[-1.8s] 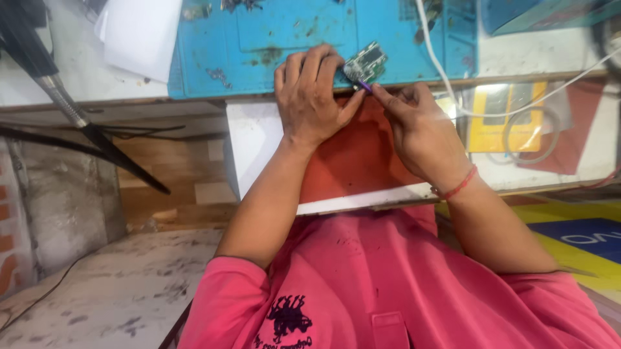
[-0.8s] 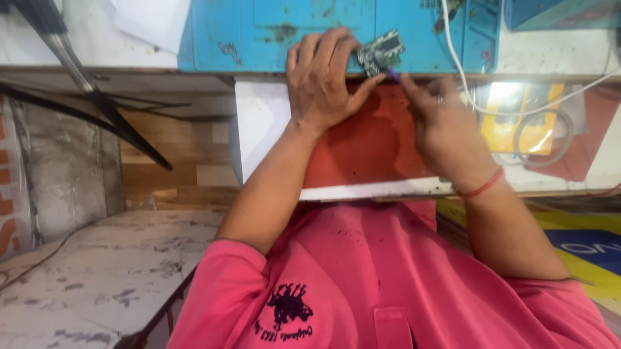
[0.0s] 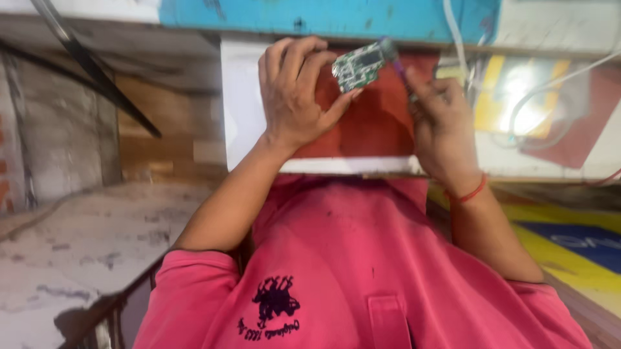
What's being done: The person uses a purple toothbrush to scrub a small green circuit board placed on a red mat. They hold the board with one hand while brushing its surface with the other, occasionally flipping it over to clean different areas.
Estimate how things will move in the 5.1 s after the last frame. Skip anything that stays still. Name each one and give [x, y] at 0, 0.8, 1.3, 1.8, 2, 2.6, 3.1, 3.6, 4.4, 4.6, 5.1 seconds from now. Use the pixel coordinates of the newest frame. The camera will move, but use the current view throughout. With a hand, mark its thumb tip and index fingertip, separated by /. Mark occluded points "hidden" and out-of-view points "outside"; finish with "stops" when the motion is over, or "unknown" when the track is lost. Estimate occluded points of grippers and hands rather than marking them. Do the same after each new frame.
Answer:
small green circuit board: [359, 67] [341, 112] [341, 111] [345, 116] [345, 116] [345, 116] [345, 116] [330, 107] [327, 103] [327, 103] [328, 94]
purple toothbrush: [402, 73] [364, 123] [368, 105] [373, 113] [376, 117] [380, 118] [380, 106] [344, 109] [346, 117] [360, 100] [363, 82]
left hand: [358, 89]/[331, 58] [339, 131]/[323, 102] [340, 128]/[317, 95] [267, 112]/[255, 91] [262, 103]/[243, 86] [260, 99]/[235, 93] [333, 132]/[315, 99] [334, 125]/[311, 104] [332, 120]/[309, 97] [333, 124]/[311, 102] [327, 118]/[303, 85]
right hand: [418, 109]/[407, 77] [392, 144]/[365, 116] [396, 130]/[371, 106] [392, 134]/[379, 113] [388, 138]/[381, 119] [393, 137]/[386, 121] [398, 132]/[389, 114] [371, 139]/[353, 118] [364, 140]/[349, 117] [373, 128]/[361, 104] [394, 108]/[370, 85]

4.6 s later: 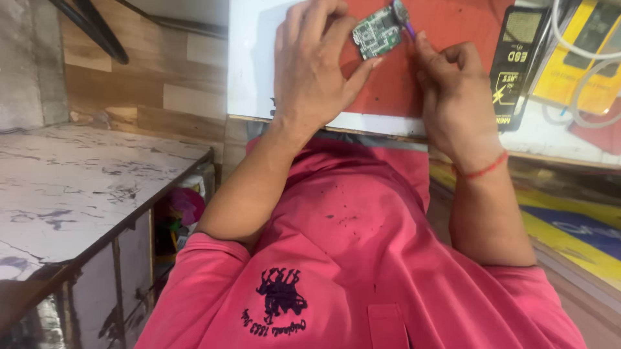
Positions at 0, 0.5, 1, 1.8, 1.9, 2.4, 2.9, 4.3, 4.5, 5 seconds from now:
small green circuit board: [378, 32] [382, 21] [374, 35] [374, 35] [374, 35] [370, 47] [378, 50] [370, 42] stops
purple toothbrush: [414, 37] [426, 11] [414, 13] [352, 94] [327, 83] [330, 44] [361, 73] [334, 60] [350, 71] [344, 66]
left hand: [376, 65]/[355, 30] [370, 56]/[352, 2] [368, 66]/[326, 1] [334, 128]/[345, 94] [315, 109]/[323, 80] [320, 81]/[329, 44] [339, 108]/[354, 63] [323, 100]/[331, 68] [313, 109]/[341, 75] [313, 97]/[337, 60]
right hand: [423, 77]/[416, 42] [456, 53]/[435, 15] [438, 51]/[414, 18] [404, 76]/[375, 59] [405, 69]/[393, 20] [402, 59]/[401, 27] [405, 54]/[407, 30] [401, 46]/[408, 26] [401, 41]/[404, 18] [381, 64]/[381, 17]

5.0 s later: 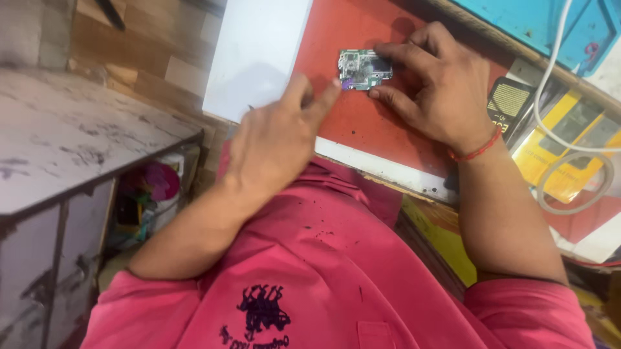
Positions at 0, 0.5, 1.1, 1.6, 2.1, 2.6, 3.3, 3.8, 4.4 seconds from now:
small green circuit board: [366, 69] [365, 58] [368, 83] [408, 46] [408, 55] [399, 66] [398, 64] [391, 64] [393, 62]
purple toothbrush: [341, 86] [344, 87] [326, 85] [368, 67] [384, 80] [373, 79] [380, 90] [370, 82] [372, 79]
left hand: [304, 109]/[335, 80] [309, 110]/[339, 81] [312, 121]/[326, 87] [338, 106]/[357, 78] [346, 115]/[380, 74] [356, 111]/[371, 68] [345, 127]/[370, 89] [355, 118]/[364, 87] [353, 111]/[366, 82]
right hand: [376, 93]/[384, 49] [370, 87]/[384, 42] [386, 107]/[389, 58] [424, 86]/[438, 26] [421, 89]/[436, 34] [427, 81]/[433, 37] [419, 87]/[425, 51] [419, 82]/[423, 46] outside

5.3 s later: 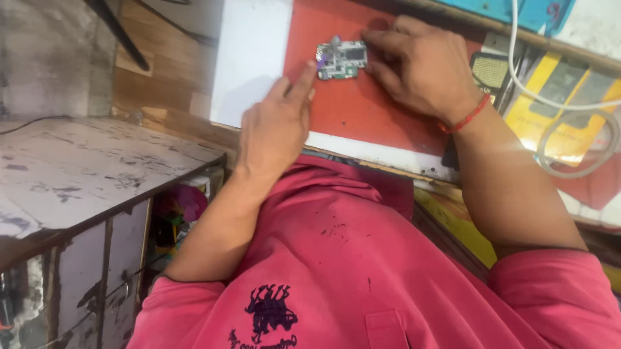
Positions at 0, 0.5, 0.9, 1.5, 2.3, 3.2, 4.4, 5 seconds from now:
small green circuit board: [342, 59] [343, 55] [340, 54] [343, 58] [343, 57] [341, 55] [345, 47] [341, 47]
purple toothbrush: [317, 67] [324, 71] [338, 79] [328, 65] [316, 68] [304, 57] [311, 58] [320, 70]
left hand: [311, 94]/[314, 61] [303, 111]/[318, 74] [310, 111]/[329, 70] [320, 101]/[327, 69] [291, 112]/[306, 68] [295, 100]/[300, 62] [287, 102]/[303, 58] [284, 114]/[310, 71]
right hand: [382, 69]/[378, 40] [375, 62]/[377, 43] [375, 59]/[372, 40] [374, 60]/[375, 45] [368, 66]/[369, 43] [354, 77]/[367, 45] [366, 69]/[364, 35] [363, 69]/[363, 35]

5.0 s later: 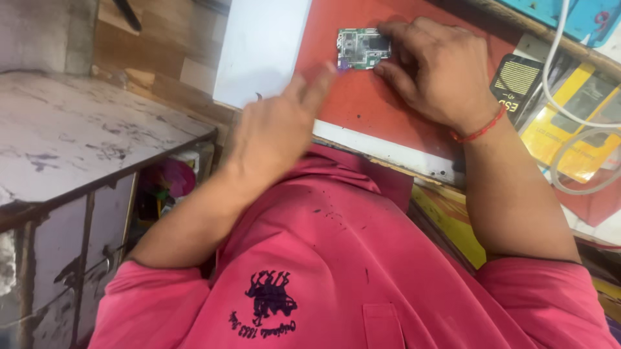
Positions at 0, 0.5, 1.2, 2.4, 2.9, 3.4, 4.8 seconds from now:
small green circuit board: [364, 48] [368, 51] [362, 39] [374, 43] [374, 43] [382, 43] [381, 48]
purple toothbrush: [337, 69] [327, 53] [383, 68] [396, 68] [373, 83] [389, 78] [387, 86]
left hand: [295, 112]/[326, 69] [307, 95]/[322, 52] [355, 96]/[346, 30] [367, 71]/[349, 27] [361, 78]/[346, 28] [370, 73]/[351, 32] [368, 80]/[351, 37]
right hand: [383, 72]/[387, 36] [383, 75]/[390, 39] [388, 108]/[390, 80] [405, 110]/[401, 75] [414, 110]/[397, 71] [423, 114]/[406, 74] [432, 113]/[412, 77]

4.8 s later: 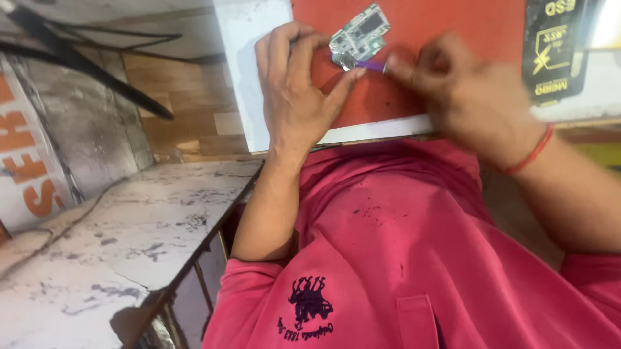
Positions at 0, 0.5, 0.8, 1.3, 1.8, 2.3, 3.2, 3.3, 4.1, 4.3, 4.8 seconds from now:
purple toothbrush: [381, 67] [390, 32] [386, 39] [383, 63] [380, 63] [383, 46] [382, 59] [382, 43] [396, 62] [406, 63] [383, 70]
left hand: [359, 70]/[325, 41] [360, 71]/[320, 29] [361, 71]/[320, 29] [360, 71]/[330, 38] [361, 70]/[326, 39] [362, 65]/[319, 24] [360, 67]/[331, 35] stops
right hand: [440, 73]/[403, 48] [434, 60]/[393, 31] [434, 73]/[394, 49] [434, 75]/[398, 52] [433, 77]/[394, 47] [416, 72]/[389, 43] [423, 87]/[391, 52] [426, 83]/[392, 49] [440, 89]/[414, 56] [430, 82]/[411, 49] [430, 87]/[405, 56]

